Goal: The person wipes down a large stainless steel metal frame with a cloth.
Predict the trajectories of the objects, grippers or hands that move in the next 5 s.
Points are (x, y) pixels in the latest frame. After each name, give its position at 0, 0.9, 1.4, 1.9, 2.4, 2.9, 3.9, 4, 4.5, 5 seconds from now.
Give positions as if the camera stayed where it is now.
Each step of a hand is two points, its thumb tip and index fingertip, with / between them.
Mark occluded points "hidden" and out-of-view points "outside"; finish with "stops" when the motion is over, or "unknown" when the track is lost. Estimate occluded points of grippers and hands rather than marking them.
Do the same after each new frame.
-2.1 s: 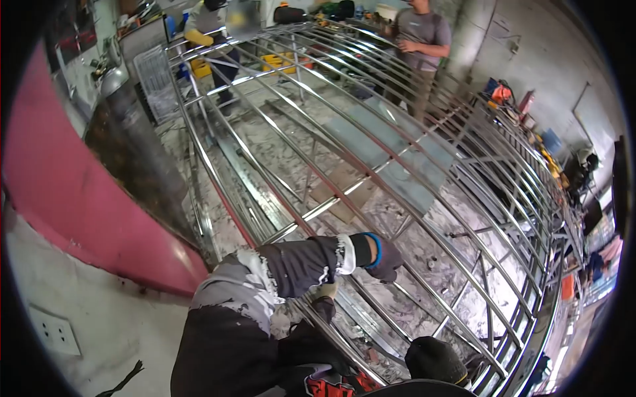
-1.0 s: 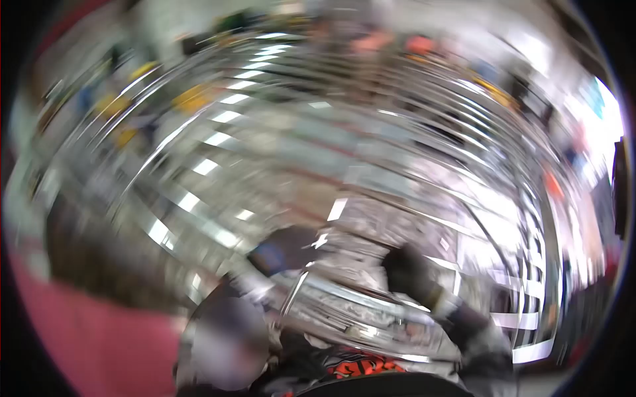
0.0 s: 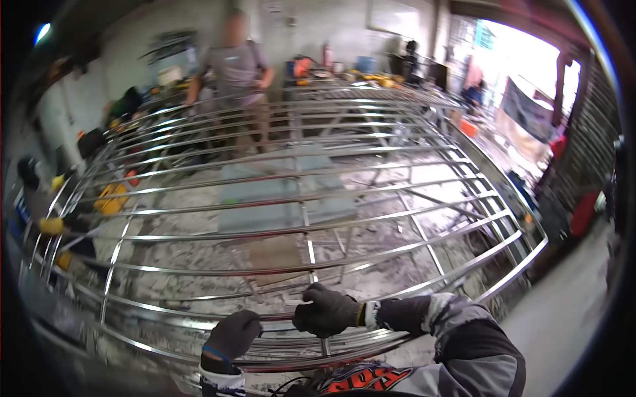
black wiping cloth: (310, 311) (275, 320) (266, 321) (257, 322) (224, 270) (136, 248) (234, 237) (240, 275) (172, 277) (125, 271)
left hand: (256, 324)/(256, 322) (106, 305)/(107, 300) (91, 299)/(87, 292) (93, 292)/(95, 291) (112, 278)/(113, 276) (115, 259)/(116, 247) (116, 279)/(116, 266) (102, 282)/(102, 272) (78, 280)/(80, 277) (82, 292)/(83, 286)
right hand: (307, 332)/(303, 323) (271, 322)/(274, 317) (106, 310)/(106, 303) (252, 310)/(258, 309) (214, 274)/(223, 272) (138, 228)/(134, 232) (229, 236)/(229, 237) (233, 273)/(237, 258) (168, 278)/(177, 275) (125, 271)/(130, 266)

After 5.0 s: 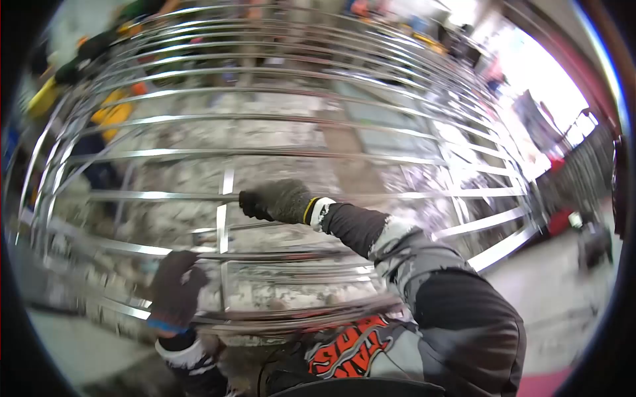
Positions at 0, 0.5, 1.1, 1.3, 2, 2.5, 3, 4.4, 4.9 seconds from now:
black wiping cloth: (256, 204) (433, 198) (448, 167) (426, 164) (241, 135) (252, 161) (289, 158) (451, 129) (424, 136)
left hand: (197, 273)/(193, 258) (164, 259)/(170, 253) (195, 258)/(189, 266) (201, 258)/(196, 265) (239, 266)/(235, 255) (257, 278)/(246, 257) (245, 275)/(239, 257) (193, 261)/(195, 268) (193, 262)/(195, 269)
right hand: (261, 206)/(265, 195) (439, 202)/(435, 192) (457, 159)/(451, 156) (429, 166)/(423, 156) (249, 125)/(241, 138) (260, 157)/(259, 147) (280, 163)/(286, 159) (458, 128)/(455, 121) (431, 125)/(425, 121)

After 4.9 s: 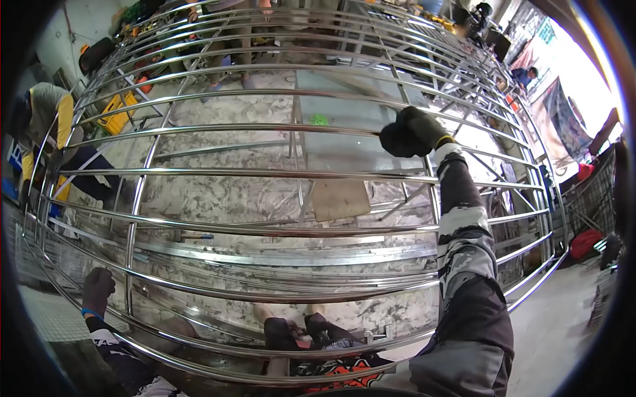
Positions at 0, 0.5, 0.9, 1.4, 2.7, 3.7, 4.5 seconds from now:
black wiping cloth: (399, 137) (395, 139) (249, 134) (169, 136) (297, 135) (447, 133) (489, 146)
left hand: (106, 271)/(109, 277) (111, 278)/(113, 281) (122, 294)/(118, 279) (86, 277)/(85, 266) (80, 264)/(78, 255) (106, 285)/(103, 288) (134, 282)/(129, 277)
right hand: (409, 121)/(402, 115) (395, 132)/(397, 129) (250, 129)/(256, 122) (167, 135)/(175, 134) (309, 132)/(311, 125) (448, 124)/(448, 122) (499, 150)/(481, 135)

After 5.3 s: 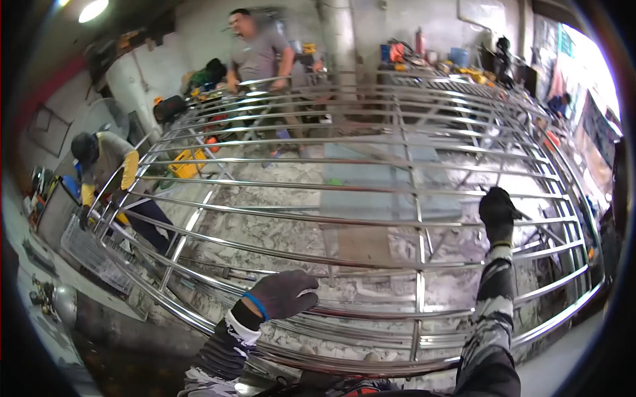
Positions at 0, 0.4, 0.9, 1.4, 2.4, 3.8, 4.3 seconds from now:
black wiping cloth: (495, 204) (502, 188) (424, 193) (467, 197) (466, 186) (141, 284) (158, 298)
left hand: (311, 299)/(310, 285) (343, 282)/(344, 275) (337, 277)/(333, 275) (339, 274)/(332, 275) (343, 281)/(340, 273) (124, 316)/(122, 309) (140, 318)/(139, 312)
right hand: (489, 202)/(489, 202) (497, 184)/(498, 180) (422, 195)/(424, 189) (463, 196)/(469, 191) (472, 186)/(469, 182) (136, 284)/(139, 275) (157, 301)/(154, 286)

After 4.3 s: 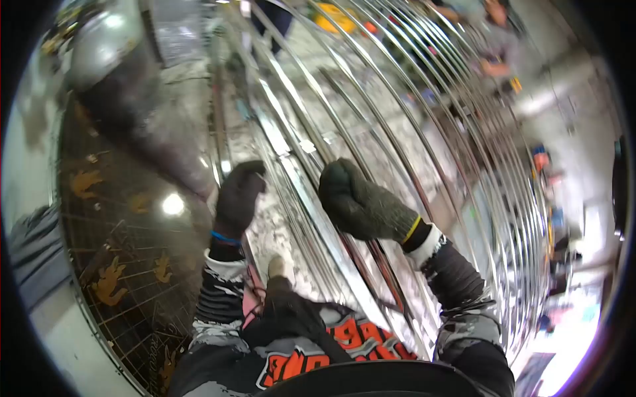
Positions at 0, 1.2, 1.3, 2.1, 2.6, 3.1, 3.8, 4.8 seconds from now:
black wiping cloth: (337, 189) (352, 268) (362, 288) (361, 267) (375, 290) (379, 288) (401, 326) (378, 283)
left hand: (258, 176)/(264, 166) (344, 272)/(334, 255) (364, 288)/(361, 273) (355, 268)/(360, 264) (367, 292)/(381, 287) (364, 274)/(374, 276) (395, 315)/(399, 315) (376, 271)/(381, 273)
right hand: (337, 194)/(337, 164) (453, 341)/(451, 332) (449, 342)/(450, 332) (445, 344)/(445, 335) (442, 343)/(441, 334) (435, 345)/(436, 335) (439, 349)/(439, 339) (443, 346)/(442, 337)

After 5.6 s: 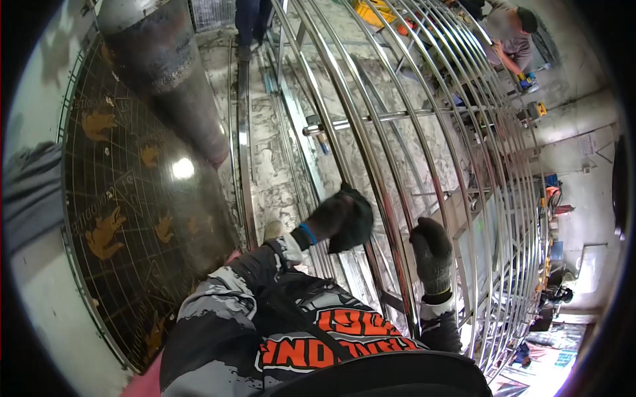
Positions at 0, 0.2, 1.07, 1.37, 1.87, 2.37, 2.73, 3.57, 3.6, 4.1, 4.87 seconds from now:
black wiping cloth: (353, 220) (299, 156) (293, 137) (308, 123) (309, 120) (307, 139) (318, 93) (294, 46) (298, 54) (316, 95) (296, 40)
left hand: (343, 196)/(347, 196) (291, 154)/(301, 144) (306, 136)/(306, 124) (305, 126)/(310, 115) (318, 132)/(312, 104) (312, 128)/(313, 125) (312, 75)/(302, 78) (286, 29)/(297, 37) (288, 36)/(299, 41) (309, 71)/(311, 74) (289, 23)/(290, 33)
right hand: (417, 239)/(422, 223) (401, 218)/(408, 195) (397, 207)/(389, 198) (399, 215)/(393, 205) (396, 217)/(391, 206) (397, 211)/(392, 201) (378, 205)/(381, 181) (361, 157)/(371, 133) (361, 157)/(371, 133) (358, 153)/(370, 130) (354, 146)/(367, 127)

